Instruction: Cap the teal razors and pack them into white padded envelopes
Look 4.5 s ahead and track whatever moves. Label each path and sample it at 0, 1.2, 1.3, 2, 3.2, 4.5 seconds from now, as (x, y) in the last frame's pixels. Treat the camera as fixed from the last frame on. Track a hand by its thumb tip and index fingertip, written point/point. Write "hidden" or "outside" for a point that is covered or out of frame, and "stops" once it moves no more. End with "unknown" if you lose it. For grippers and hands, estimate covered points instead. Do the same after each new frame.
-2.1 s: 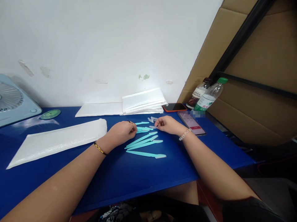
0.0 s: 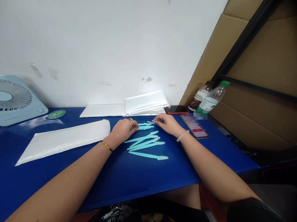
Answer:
left hand: (137, 128)/(137, 130) (142, 132)/(141, 131) (140, 132)/(140, 130) (136, 125)/(134, 129) (135, 128)/(133, 129) (135, 125)/(134, 123)
right hand: (158, 122)/(155, 123) (155, 127)/(153, 127) (155, 124)/(153, 124) (156, 125)/(156, 126) (163, 123)/(163, 123) (157, 119)/(157, 119)

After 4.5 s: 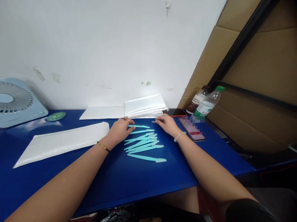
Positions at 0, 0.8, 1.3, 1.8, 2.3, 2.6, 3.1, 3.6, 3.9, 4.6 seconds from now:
white padded envelope: (63, 141) (63, 141) (63, 141) (63, 141) (63, 141) (63, 141) (63, 141) (64, 140) (111, 121) (141, 147)
bunch of teal razors: (143, 144) (143, 144) (143, 144) (148, 144) (151, 154) (157, 150) (170, 170) (183, 143) (211, 99) (178, 84)
left hand: (135, 128)/(133, 126) (132, 127)/(130, 129) (135, 129)/(133, 130) (145, 153)/(144, 139) (147, 156)/(148, 151) (162, 150)/(160, 147) (171, 201)/(166, 180) (98, 143)/(97, 121) (99, 93)/(127, 90) (140, 124)/(163, 116)
right hand: (156, 122)/(156, 122) (153, 128)/(152, 127) (150, 129)/(149, 128) (149, 158)/(144, 137) (156, 156)/(153, 150) (153, 142)/(147, 138) (163, 172)/(162, 172) (172, 135)/(172, 141) (205, 71)/(193, 97) (157, 70)/(145, 92)

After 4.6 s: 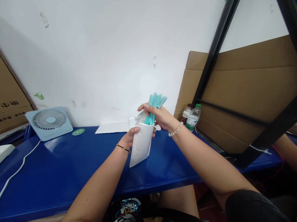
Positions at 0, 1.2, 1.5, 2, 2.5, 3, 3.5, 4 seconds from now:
white padded envelope: (142, 141) (141, 136) (141, 135) (131, 131) (145, 115) stops
white padded envelope: (114, 128) (114, 128) (114, 128) (114, 128) (113, 127) (112, 132) (140, 138) (136, 120)
left hand: (140, 128)/(155, 125) (141, 153)/(146, 141) (138, 146)/(142, 138) (130, 131)/(141, 134) (120, 132)/(116, 123) (114, 137)/(110, 130) (132, 150)/(136, 133) (138, 129)/(143, 123)
right hand: (146, 105)/(142, 112) (139, 115)/(143, 119) (145, 113)/(142, 107) (152, 113)/(153, 116) (156, 113)/(160, 111) (152, 126)/(152, 120) (143, 134)/(141, 134) (155, 128)/(149, 128)

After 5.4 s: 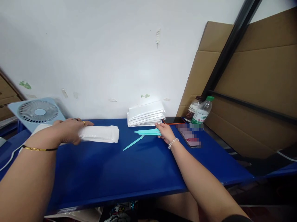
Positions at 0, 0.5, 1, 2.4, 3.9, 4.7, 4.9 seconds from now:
white padded envelope: (81, 134) (77, 149) stops
bunch of teal razors: (148, 133) (141, 149) stops
left hand: (76, 143)/(92, 128) (144, 147)/(140, 134) (140, 139)/(140, 139) (137, 138)/(138, 131) (141, 141)/(140, 145) (138, 136)/(139, 135) (140, 141)/(140, 143)
right hand: (155, 123)/(156, 129) (143, 135)/(149, 141) (147, 138)/(148, 138) (155, 137)/(155, 136) (151, 140)/(152, 140) (145, 146)/(147, 145) (148, 140)/(150, 140)

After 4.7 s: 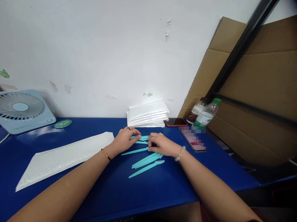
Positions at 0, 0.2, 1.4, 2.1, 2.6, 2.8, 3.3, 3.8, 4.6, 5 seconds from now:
left hand: (140, 138)/(141, 137) (143, 145)/(142, 146) (137, 140)/(138, 140) (140, 143)/(139, 146) (148, 152)/(148, 150) (143, 147)/(141, 151) (151, 170)/(147, 163) (140, 144)/(138, 147) (142, 140)/(139, 142) (145, 143)/(141, 145)
right hand: (148, 150)/(150, 148) (151, 143)/(153, 143) (161, 139)/(161, 139) (159, 140)/(160, 140) (158, 154)/(159, 152) (159, 145)/(159, 145) (162, 164)/(161, 158) (157, 142)/(159, 143) (155, 131)/(157, 134) (152, 135)/(154, 137)

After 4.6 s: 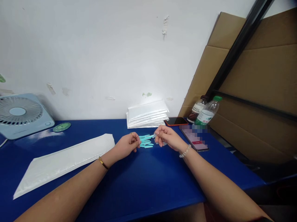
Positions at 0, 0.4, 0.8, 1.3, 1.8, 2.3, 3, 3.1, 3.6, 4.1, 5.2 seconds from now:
left hand: (142, 142)/(139, 143) (146, 144)/(142, 146) (144, 142)/(140, 144) (146, 153)/(143, 155) (138, 144)/(135, 148) (138, 138)/(138, 141) (142, 141)/(141, 145) (143, 145)/(141, 149) (139, 146)/(137, 147) (138, 139)/(137, 144) (141, 147)/(140, 149)
right hand: (156, 132)/(158, 134) (153, 135)/(155, 137) (157, 134)/(158, 132) (159, 144)/(158, 144) (165, 144)/(164, 145) (159, 133)/(158, 133) (153, 136)/(154, 139) (155, 135)/(155, 138) (156, 141)/(155, 142) (156, 136)/(153, 137) (155, 140)/(154, 140)

